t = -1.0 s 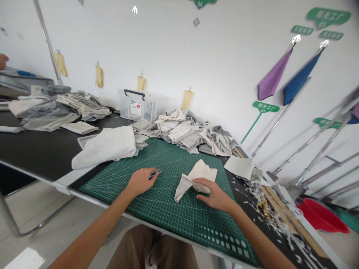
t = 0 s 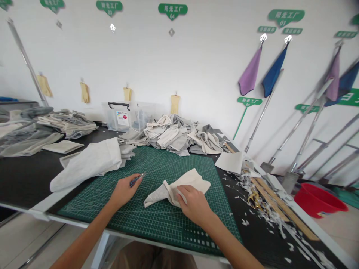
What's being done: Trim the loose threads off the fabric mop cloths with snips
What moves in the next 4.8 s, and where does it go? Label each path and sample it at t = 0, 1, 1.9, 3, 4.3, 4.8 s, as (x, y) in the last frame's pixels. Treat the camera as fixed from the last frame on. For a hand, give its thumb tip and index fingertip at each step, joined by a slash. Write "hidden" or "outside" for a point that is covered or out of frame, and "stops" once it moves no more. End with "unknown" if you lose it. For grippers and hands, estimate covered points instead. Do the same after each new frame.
cream fabric mop cloth: (182, 186) (188, 191) (185, 192) (185, 192) (187, 189) (185, 189)
blue-handled thread snips: (137, 179) (178, 175) (175, 180) (174, 179) (170, 173) (170, 174)
left hand: (142, 178)/(143, 176) (182, 178)/(184, 176) (178, 181)/(180, 180) (176, 182)/(177, 179) (172, 175)/(173, 171) (172, 176)/(173, 170)
right hand: (180, 194)/(176, 190) (184, 189)/(185, 176) (184, 190)/(184, 178) (185, 183)/(183, 185) (220, 173)/(221, 173) (254, 202)/(253, 201)

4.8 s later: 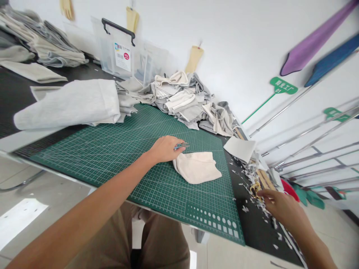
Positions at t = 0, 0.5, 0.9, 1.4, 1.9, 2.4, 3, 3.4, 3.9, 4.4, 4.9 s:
cream fabric mop cloth: (196, 167) (193, 167) (191, 167) (191, 167) (197, 168) (201, 171) (208, 177) (208, 178) (207, 178) (208, 179) (209, 175)
blue-handled thread snips: (181, 146) (182, 146) (181, 147) (181, 147) (180, 146) (183, 149) (208, 161) (209, 162) (210, 163) (210, 165) (201, 154)
left hand: (184, 149)/(185, 143) (184, 149)/(185, 144) (184, 150)/(185, 144) (184, 149)/(185, 144) (184, 149)/(184, 144) (186, 151)/(187, 145) (211, 165)/(210, 160) (212, 166)/(212, 163) (212, 167)/(210, 165) (212, 167)/(210, 168) (204, 158)/(205, 155)
right hand: (263, 195)/(260, 193) (209, 166)/(207, 160) (193, 162)/(192, 160) (196, 160)/(194, 161) (207, 160)/(205, 161) (212, 162)/(210, 163) (218, 162)/(216, 163) (219, 161)/(216, 164) (218, 161)/(216, 164) (219, 161)/(216, 164) (233, 162)/(229, 162)

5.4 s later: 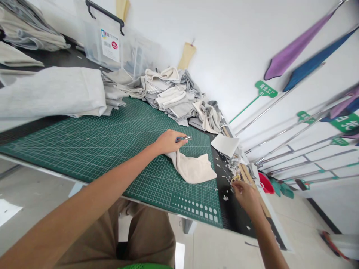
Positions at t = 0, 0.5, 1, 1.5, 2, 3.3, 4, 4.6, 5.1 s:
blue-handled thread snips: (183, 138) (184, 137) (184, 138) (183, 138) (184, 138) (183, 139) (184, 141) (200, 160) (203, 160)
left hand: (187, 141)/(188, 137) (187, 140)/(188, 136) (188, 141)/(189, 137) (187, 140)/(187, 136) (187, 141)/(188, 137) (187, 142)/(188, 138) (188, 145)/(189, 141) (201, 163)/(201, 158) (204, 163)/(200, 161)
right hand: (235, 185)/(232, 185) (215, 172)/(215, 167) (194, 163)/(193, 164) (207, 166)/(205, 167) (237, 185)/(236, 185) (197, 163)/(194, 163) (209, 159)/(207, 160) stops

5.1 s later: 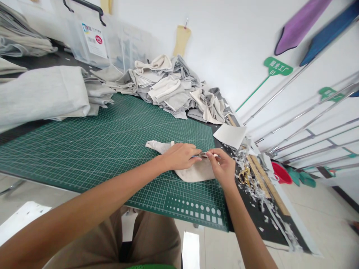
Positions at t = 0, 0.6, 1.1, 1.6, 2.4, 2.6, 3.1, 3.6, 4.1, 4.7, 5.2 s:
blue-handled thread snips: (201, 155) (201, 155) (196, 154) (180, 139) (177, 136) (178, 135) (181, 140) (182, 145) (183, 145) (186, 148) (196, 155)
left hand: (202, 158)/(198, 156) (202, 158)/(197, 159) (199, 158)/(198, 155) (185, 142)/(186, 137) (181, 138)/(182, 132) (181, 138)/(182, 132) (184, 144)/(186, 139) (187, 149)/(189, 144) (187, 148)/(189, 143) (191, 152)/(193, 147) (199, 159)/(200, 154)
right hand: (209, 154)/(208, 155) (209, 154)/(208, 154) (216, 152)/(215, 153) (250, 181)/(250, 180) (252, 188)/(250, 186) (251, 184)/(253, 187) (219, 166)/(217, 162) (203, 161)/(201, 160) (205, 160)/(203, 160) (211, 158)/(209, 159) (213, 157)/(212, 157)

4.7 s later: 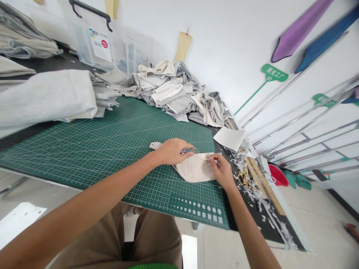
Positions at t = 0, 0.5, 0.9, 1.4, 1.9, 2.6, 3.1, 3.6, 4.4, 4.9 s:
blue-handled thread snips: (188, 150) (198, 156) (206, 158) (209, 158) (209, 159) (199, 152) (190, 141) stops
left hand: (193, 154)/(195, 149) (201, 160)/(202, 156) (208, 161)/(206, 157) (212, 162)/(209, 159) (212, 162)/(207, 160) (202, 155)/(202, 150) (194, 144)/(193, 139) stops
right hand: (212, 159)/(210, 160) (214, 158)/(213, 159) (217, 159)/(214, 159) (218, 159)/(215, 161) (217, 159)/(215, 161) (227, 157)/(225, 158) (252, 188)/(252, 189) (254, 192)/(249, 188) (198, 159)/(196, 157) (195, 159)/(193, 158)

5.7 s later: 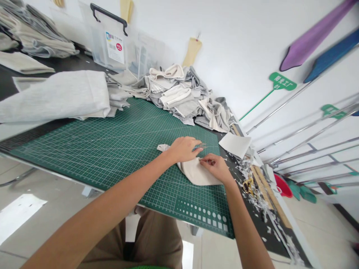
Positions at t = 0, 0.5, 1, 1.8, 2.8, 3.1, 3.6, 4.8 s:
cream fabric mop cloth: (197, 171) (199, 171) (205, 170) (207, 171) (208, 173) stops
blue-handled thread snips: (199, 146) (198, 146) (201, 154) (205, 155) (212, 160) stops
left hand: (202, 149)/(202, 143) (203, 149)/(203, 143) (206, 158)/(206, 153) (210, 160)/(210, 157) (218, 163)/(212, 164) (218, 163)/(213, 165) (217, 162)/(212, 166) (215, 163)/(209, 167)
right hand: (202, 162)/(201, 163) (209, 158)/(208, 161) (218, 157)/(216, 159) (220, 158)/(219, 159) stops

